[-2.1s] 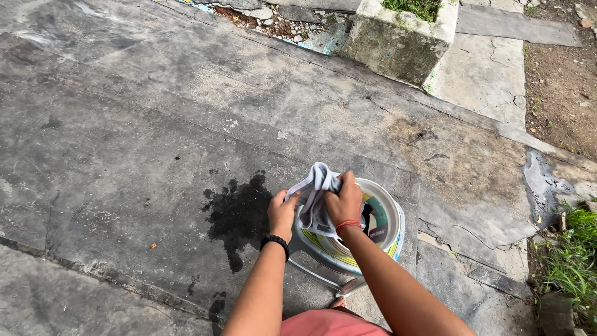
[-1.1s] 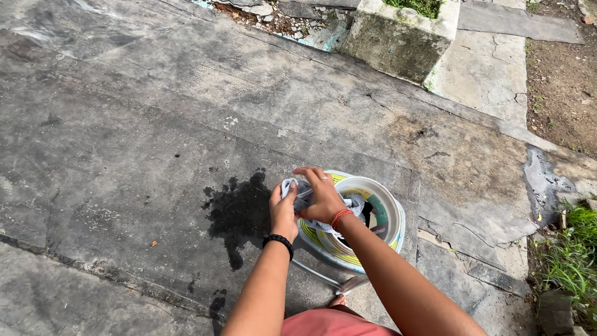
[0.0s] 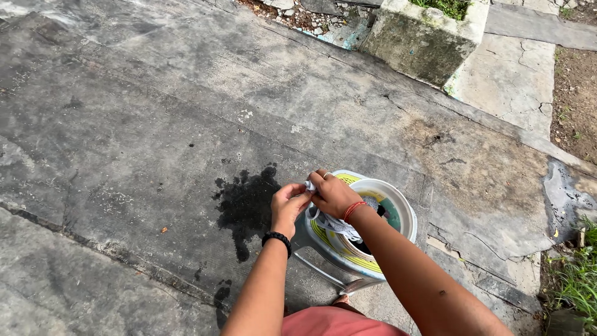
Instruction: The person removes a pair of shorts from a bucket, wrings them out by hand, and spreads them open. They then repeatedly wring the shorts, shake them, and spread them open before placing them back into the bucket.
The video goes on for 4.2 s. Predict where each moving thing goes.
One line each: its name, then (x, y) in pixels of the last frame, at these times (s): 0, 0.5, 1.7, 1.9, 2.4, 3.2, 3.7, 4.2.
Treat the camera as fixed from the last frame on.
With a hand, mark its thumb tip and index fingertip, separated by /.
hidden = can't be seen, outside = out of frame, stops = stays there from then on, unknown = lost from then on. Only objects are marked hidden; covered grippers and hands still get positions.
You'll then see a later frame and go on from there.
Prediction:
grey shorts with white trim: (328, 220) (332, 211) (347, 211) (354, 215) (354, 216) (328, 219) stops
left hand: (311, 192)/(307, 186) (294, 191)/(293, 189) (305, 192)/(304, 176) (310, 195)/(309, 182) (298, 189)/(295, 198) (309, 188)/(303, 189) (317, 190)/(315, 187) (309, 189)/(310, 185)
right hand: (312, 198)/(307, 180) (312, 181)/(312, 171) (311, 183)/(308, 171) (313, 186)/(313, 175) (303, 202)/(309, 190) (315, 189)/(333, 192) (324, 176)/(333, 187) (322, 186)/(318, 182)

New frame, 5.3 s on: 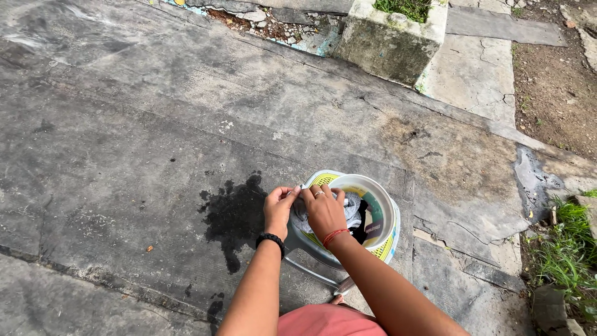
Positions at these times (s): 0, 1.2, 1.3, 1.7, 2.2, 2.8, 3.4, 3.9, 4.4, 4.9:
grey shorts with white trim: (347, 207) (308, 212) (307, 213) (307, 209) (339, 209) (349, 195) (332, 190) (337, 178) (331, 179) (322, 167)
left hand: (298, 188)/(296, 191) (294, 186)/(297, 191) (290, 184)/(294, 190) (293, 185)/(295, 189) (285, 174)/(303, 178) (345, 176)/(352, 178) (285, 148)/(307, 144) (333, 178)/(330, 136) (313, 160)/(314, 105) (268, 155)/(274, 141)
right hand: (313, 202)/(307, 194) (309, 200)/(316, 194) (308, 203)/(316, 193) (313, 193)/(311, 186) (302, 192)/(299, 184) (349, 176)/(332, 178) (352, 176)/(334, 174) (329, 168)/(334, 146) (334, 153)/(317, 139) (368, 139)/(367, 123)

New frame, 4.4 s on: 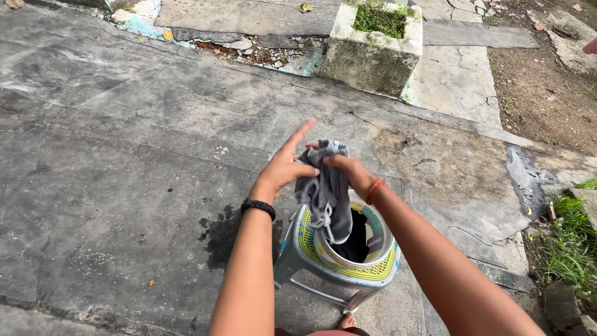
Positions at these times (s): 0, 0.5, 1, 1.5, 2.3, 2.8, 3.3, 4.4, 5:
grey shorts with white trim: (328, 187) (319, 177) (361, 198) (307, 229) (321, 232) (322, 223) (306, 194) (263, 163) (263, 184)
left hand: (309, 170)/(307, 118) (266, 170)/(272, 156) (332, 214)/(344, 209) (267, 232)/(264, 221) (294, 224)/(306, 212) (297, 208)/(308, 204) (265, 184)/(268, 170) (191, 155)/(207, 153) (198, 172)/(205, 155)
right hand: (329, 162)/(312, 150) (360, 147)/(358, 132) (388, 138)/(387, 127) (341, 222)/(337, 210) (318, 227)/(319, 216) (322, 207)/(326, 205) (357, 150)/(356, 147) (317, 130)/(315, 113) (314, 163)/(307, 147)

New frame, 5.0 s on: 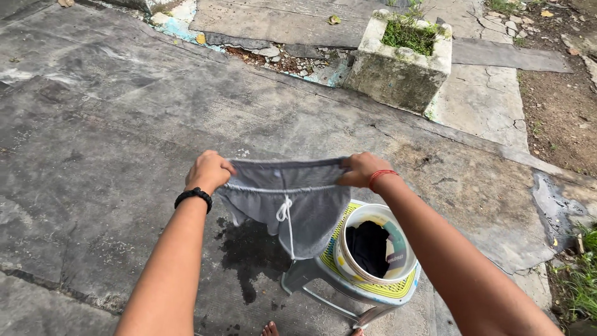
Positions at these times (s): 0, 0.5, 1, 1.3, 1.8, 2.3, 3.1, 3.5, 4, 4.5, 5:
grey shorts with white trim: (287, 201) (294, 192) (298, 196) (310, 197) (328, 157) (318, 161) (324, 170) (323, 170) (335, 183) (349, 168) (354, 235)
left hand: (224, 183)/(231, 166) (242, 189)/(223, 171) (275, 165)/(283, 162) (322, 154)/(322, 142) (323, 196)/(328, 163) (305, 170)/(299, 149) (312, 177)/(312, 143) (298, 153)/(290, 147) (315, 162)/(328, 141) (382, 180)/(367, 145) (364, 200)/(376, 207)
right hand: (342, 184)/(335, 166) (356, 176)/(356, 168) (340, 184)/(332, 165) (312, 179)/(313, 147) (339, 120)/(348, 101) (383, 149)/(399, 146) (333, 180)/(324, 157) (327, 191)/(326, 171) (344, 189)/(335, 129) (355, 144)/(365, 121) (375, 177)/(360, 132)

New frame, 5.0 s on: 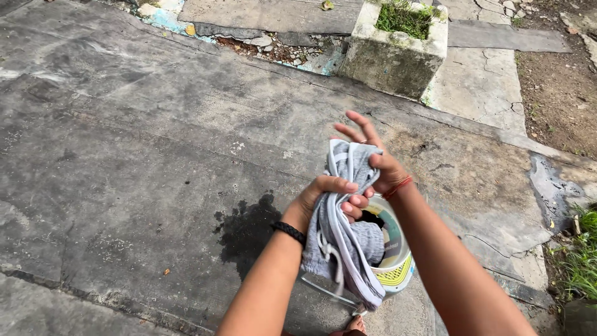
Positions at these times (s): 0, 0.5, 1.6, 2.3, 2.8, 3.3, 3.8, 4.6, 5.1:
grey shorts with white trim: (343, 219) (305, 232) (300, 192) (301, 191) (320, 169) (307, 178) (340, 164) (355, 185) (343, 220)
left hand: (351, 185)/(364, 192) (322, 182)/(322, 186) (310, 175)/(307, 170) (277, 170)/(281, 173) (329, 165)/(303, 143) (300, 147)/(291, 157) (326, 150)/(312, 125) (373, 164)/(373, 186) (367, 196)/(362, 200)
right hand: (362, 161)/(347, 118) (286, 123)/(283, 130) (306, 139)/(299, 143) (316, 198)/(309, 171) (327, 146)/(317, 161) (307, 195)/(323, 155) (335, 159)/(339, 130) (382, 160)/(350, 113) (339, 146)/(350, 136)

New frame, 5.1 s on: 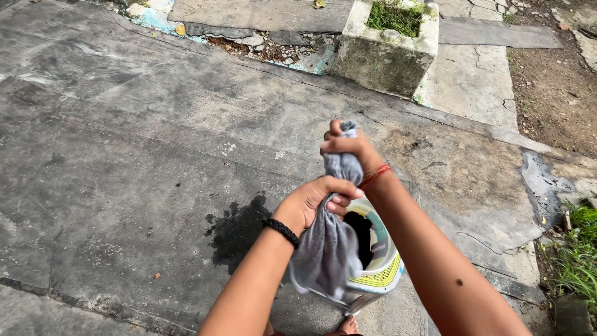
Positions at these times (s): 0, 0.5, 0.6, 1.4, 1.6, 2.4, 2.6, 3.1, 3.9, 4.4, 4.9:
grey shorts with white trim: (334, 215) (319, 229) (318, 225) (324, 176) (323, 181) (337, 173) (335, 182) (323, 214) (322, 220) (320, 228) (273, 189)
left hand: (357, 190)/(353, 195) (337, 194)/(325, 196) (329, 194)/(319, 194) (294, 169)/(281, 181) (298, 139)/(290, 138) (336, 161)/(332, 136) (356, 185)/(336, 146) (314, 187)/(328, 189) (331, 192)/(335, 190) (317, 191)/(309, 184) (284, 183)/(285, 178)
right hand: (330, 141)/(341, 132) (315, 165)/(322, 158) (308, 167)/(321, 157) (329, 174)/(314, 149) (333, 164)/(317, 143) (343, 149)/(336, 123) (339, 143)/(343, 124) (321, 176)/(322, 145) (292, 178)/(305, 168) (291, 184)/(294, 177) (279, 211)/(292, 162)

